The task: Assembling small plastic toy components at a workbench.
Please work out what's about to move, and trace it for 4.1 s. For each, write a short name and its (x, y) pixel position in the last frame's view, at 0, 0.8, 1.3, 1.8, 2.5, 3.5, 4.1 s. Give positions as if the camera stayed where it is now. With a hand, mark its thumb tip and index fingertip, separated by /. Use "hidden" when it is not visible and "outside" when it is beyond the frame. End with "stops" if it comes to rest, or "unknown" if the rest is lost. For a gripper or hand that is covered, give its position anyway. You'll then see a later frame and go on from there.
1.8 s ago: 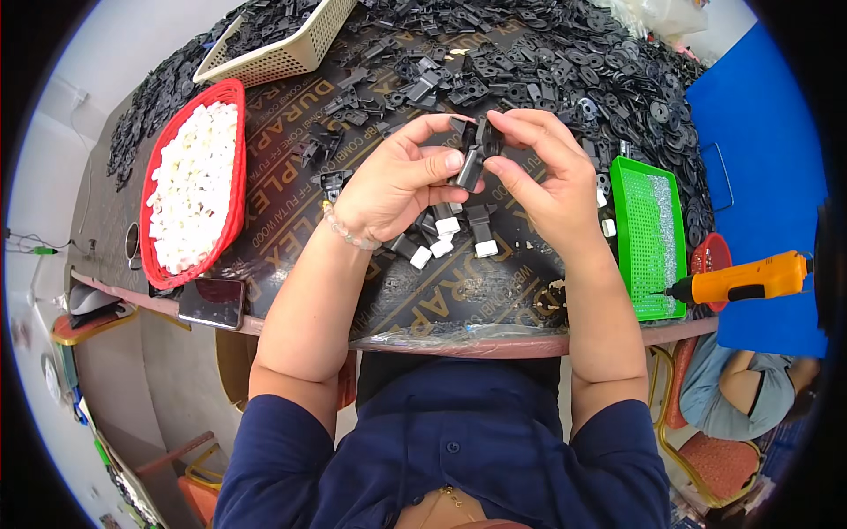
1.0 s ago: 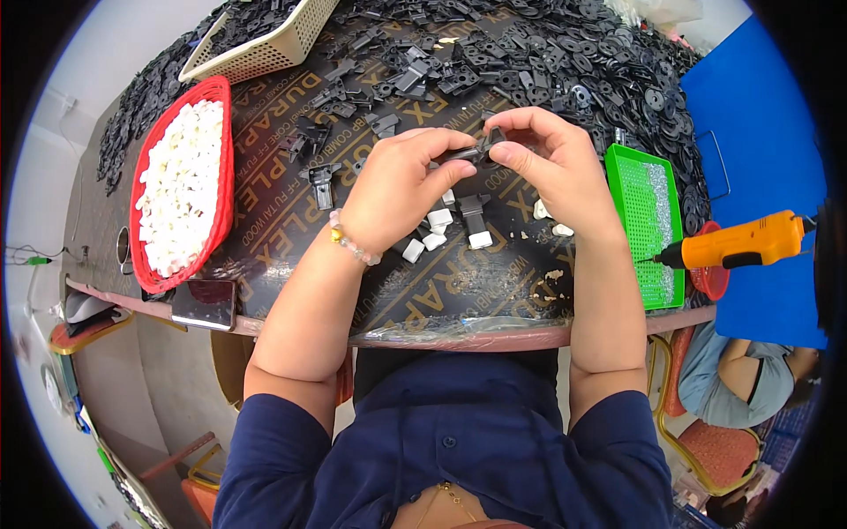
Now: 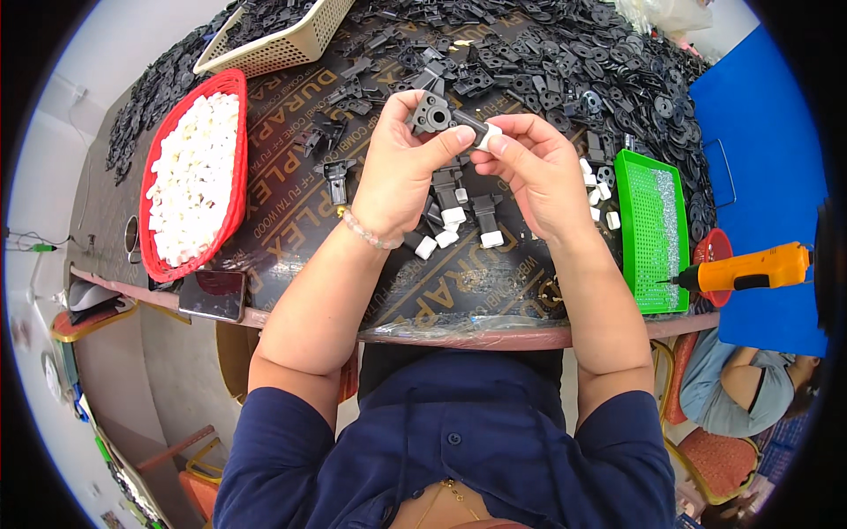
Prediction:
black plastic housing: (443, 119) (520, 123) (475, 189) stops
small white plastic cap: (490, 136) (530, 146) (471, 213) stops
black plastic housing: hidden hidden hidden hidden hidden (370, 99) (402, 90)
left hand: (469, 132)/(442, 104) (401, 95)/(393, 91) (387, 173)/(375, 155) (394, 154)/(394, 147) (432, 151)/(420, 134) (371, 105)/(365, 73) (405, 101)/(407, 93)
right hand: (496, 137)/(488, 123) (513, 156)/(520, 92) (445, 128)/(453, 103) (424, 113)/(415, 103) (360, 45)/(359, 25) (521, 150)/(514, 133) (512, 118)/(508, 102)

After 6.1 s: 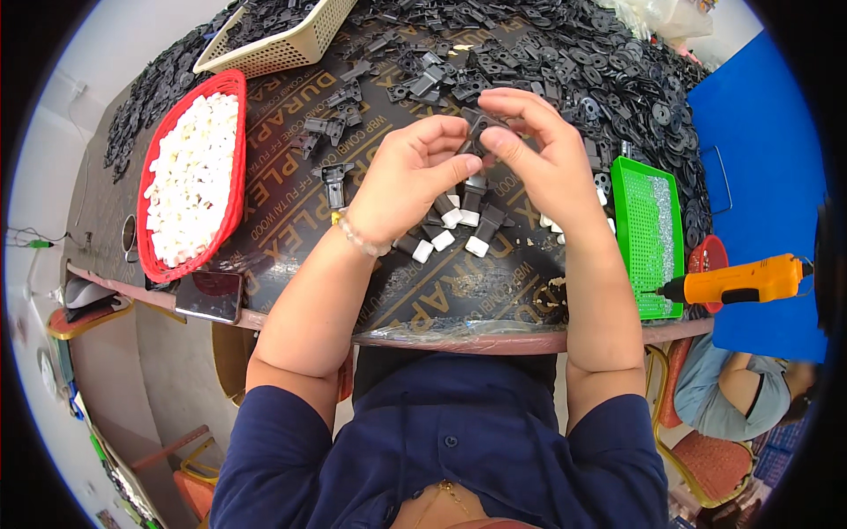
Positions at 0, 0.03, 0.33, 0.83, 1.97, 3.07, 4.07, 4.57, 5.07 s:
black plastic housing: (471, 136) (471, 135) (483, 140) (423, 105) (495, 120) (465, 197) hidden hidden hidden
black plastic cover plate: (486, 128) (484, 127) (493, 135) (421, 100) (497, 117) hidden hidden hidden hidden
small white plastic cap: hidden hidden hidden (500, 132) (507, 146) (469, 220) stops
black plastic housing: hidden hidden hidden hidden hidden (447, 124) (456, 121) (488, 137) (408, 79)
black plastic cover plate: hidden hidden hidden hidden hidden hidden (468, 121) (496, 136) (411, 78)
left hand: (476, 162)/(479, 134) (477, 160)/(478, 133) (475, 162)/(470, 147) (433, 119)/(421, 91) (435, 114)/(428, 102) (436, 119)/(441, 100) (443, 124)/(453, 105) (478, 154)/(487, 134) (413, 103)/(411, 92)
right hand: (489, 141)/(489, 113) (492, 140)/(491, 115) (501, 140)/(498, 125) (500, 141)/(493, 124) (487, 160)/(482, 90) (522, 121)/(515, 90) (471, 157)/(475, 104) (511, 129)/(501, 111) (539, 212)/(548, 189)

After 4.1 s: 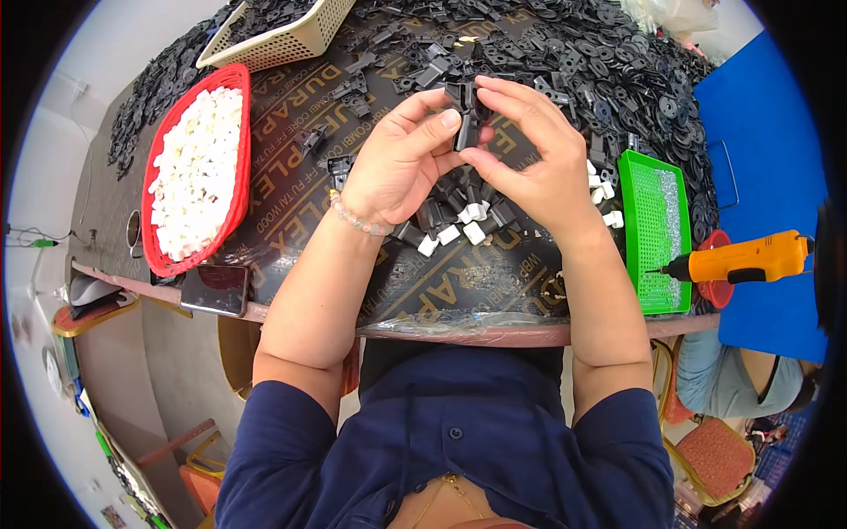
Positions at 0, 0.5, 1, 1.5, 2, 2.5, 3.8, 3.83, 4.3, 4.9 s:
black plastic housing: (462, 112) (495, 129) (413, 71) (396, 82) (437, 107) (438, 113) (461, 181) (461, 181) hidden hidden
black plastic cover plate: (474, 111) (503, 127) (416, 69) (392, 80) (432, 107) (432, 114) hidden hidden hidden hidden
small white plastic cap: hidden hidden hidden hidden (502, 107) (483, 122) (462, 202) (462, 202) hidden hidden
black plastic housing: hidden hidden hidden hidden hidden hidden (370, 102) (368, 102) (438, 115) (474, 131)
black plastic cover plate: hidden hidden hidden hidden hidden hidden (408, 116) (416, 107) (463, 119) (487, 130)
left hand: (449, 114)/(459, 96) (485, 145)/(493, 125) (419, 95)/(416, 83) (411, 91)/(390, 65) (456, 118)/(437, 84) (463, 124)/(437, 82) (382, 75)/(374, 79) (383, 78)/(375, 79) (441, 108)/(451, 86) (468, 133)/(481, 112)
right hand: (478, 147)/(481, 95) (518, 120)/(507, 102) (546, 204)/(555, 180) (565, 204)/(562, 181) (507, 111)/(501, 98) (487, 130)/(485, 107) (412, 129)/(422, 112) (418, 120)/(431, 107) (487, 161)/(490, 141) (491, 177)/(495, 106)

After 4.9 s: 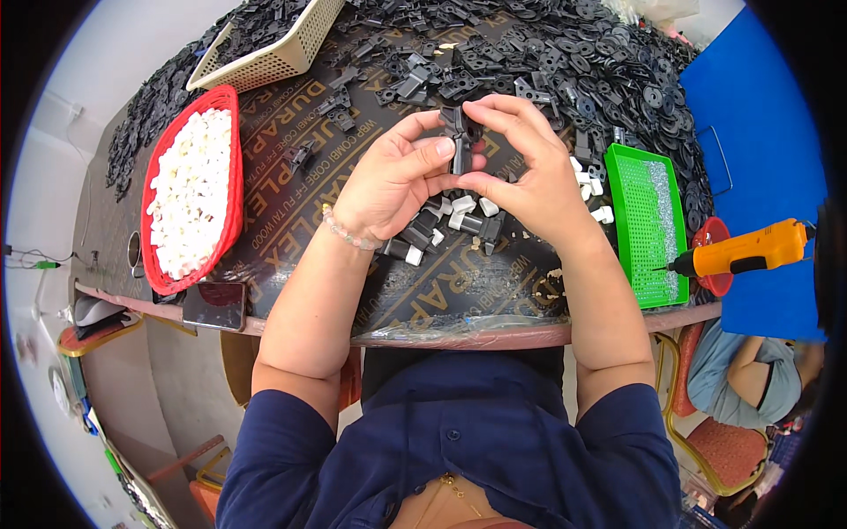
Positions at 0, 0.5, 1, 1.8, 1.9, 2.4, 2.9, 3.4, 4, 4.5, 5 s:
black plastic housing: (455, 138) (468, 143) (425, 96) (426, 121) (428, 121) (477, 159) (476, 196) (476, 196) hidden hidden hidden
black plastic cover plate: (467, 135) (477, 140) (425, 95) (422, 120) (424, 118) (476, 156) (478, 194) (478, 194) hidden hidden hidden
small white plastic cap: hidden hidden hidden (461, 148) (455, 159) (464, 184) (446, 211) stops
black plastic housing: (299, 156) (299, 156) (299, 156) (299, 156) (299, 156) (314, 149) (327, 143) (400, 119) (449, 125) (455, 130) (456, 136)
black plastic cover plate: hidden hidden hidden hidden hidden hidden hidden (543, 103) (480, 112) (472, 130) (471, 133)
left hand: (445, 140)/(458, 119) (460, 162)/(453, 142) (421, 124)/(423, 114) (450, 139)/(419, 109) (441, 141)/(426, 109) (283, 139)/(296, 117) (328, 153)/(326, 130) (391, 117)/(419, 92) (443, 130)/(447, 108) (444, 134)/(452, 111) (450, 142)/(460, 114)
right hand: (471, 181)/(470, 111) (484, 152)/(484, 130) (559, 172)/(566, 169) (461, 152)/(462, 132) (453, 171)/(462, 123) (457, 198)/(461, 130) (550, 114)/(557, 90) (569, 102)/(569, 92) (501, 126)/(509, 119) (474, 174)/(483, 106) (462, 184)/(474, 112)

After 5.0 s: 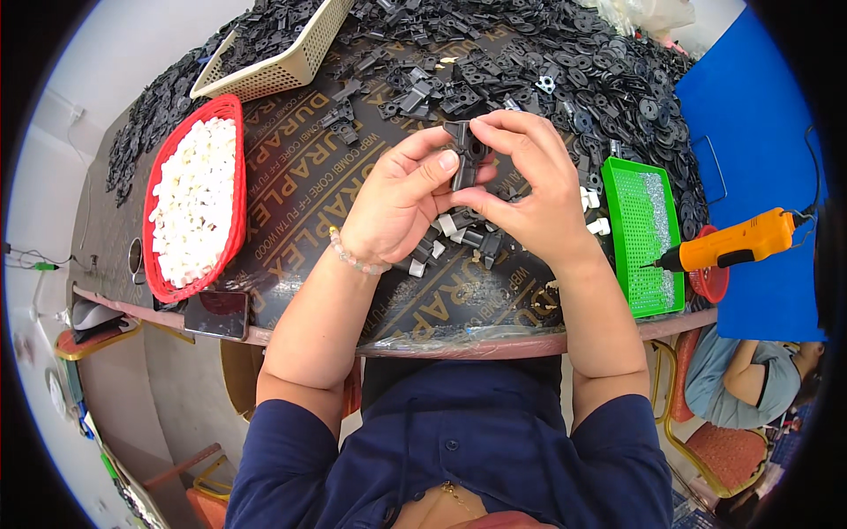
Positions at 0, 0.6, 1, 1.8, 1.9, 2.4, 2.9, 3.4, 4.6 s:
black plastic housing: (461, 153) (484, 161) (425, 111) (438, 142) (437, 142) (446, 146) (469, 162) (451, 203) hidden
black plastic cover plate: (472, 149) (488, 159) (419, 106) (430, 138) (429, 138) (439, 142) (471, 156) (451, 198) hidden
small white plastic cap: hidden hidden hidden (481, 147) (478, 150) (483, 150) (503, 186) (456, 221) (455, 216)
black plastic housing: hidden hidden hidden hidden hidden hidden hidden (352, 127) (434, 141)
left hand: (452, 158)/(462, 131) (466, 185)/(463, 166) (423, 142)/(423, 131) (428, 140)/(415, 115) (429, 142)/(413, 116) (436, 144)/(421, 119) (403, 116)/(401, 106) (373, 145)/(355, 115) (434, 149)/(423, 116)
right hand: (464, 198)/(477, 130) (512, 148)/(500, 140) (563, 185)/(561, 188) (480, 155)/(479, 131) (477, 158)/(474, 136) (483, 156)/(479, 135) (487, 208)/(465, 122) (450, 241)/(441, 171) (473, 178)/(499, 107)

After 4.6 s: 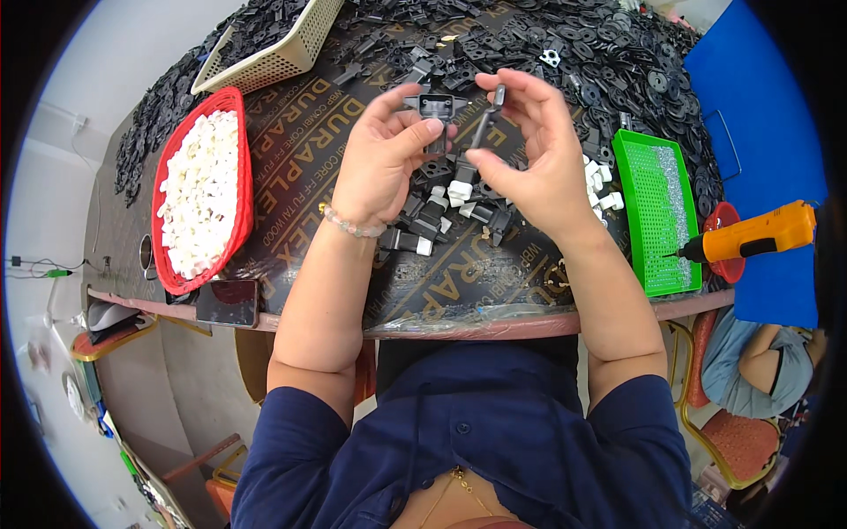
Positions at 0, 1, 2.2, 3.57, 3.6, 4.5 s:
black plastic housing: (435, 116) (463, 123) (416, 106) hidden hidden hidden
black plastic cover plate: (487, 119) (475, 120) (409, 102) hidden hidden hidden
small white plastic cap: hidden hidden (498, 119) (464, 191) stops
left hand: (435, 124)/(423, 92) (459, 132)/(463, 102) (433, 118)/(410, 89) (401, 124)/(396, 97) (401, 126)/(396, 99) (371, 98)/(355, 83)
right hand: (476, 151)/(499, 77) (470, 162)/(472, 96) (502, 118)/(496, 105) (442, 192)/(447, 120) (445, 179)/(452, 113) (377, 116)/(353, 62)

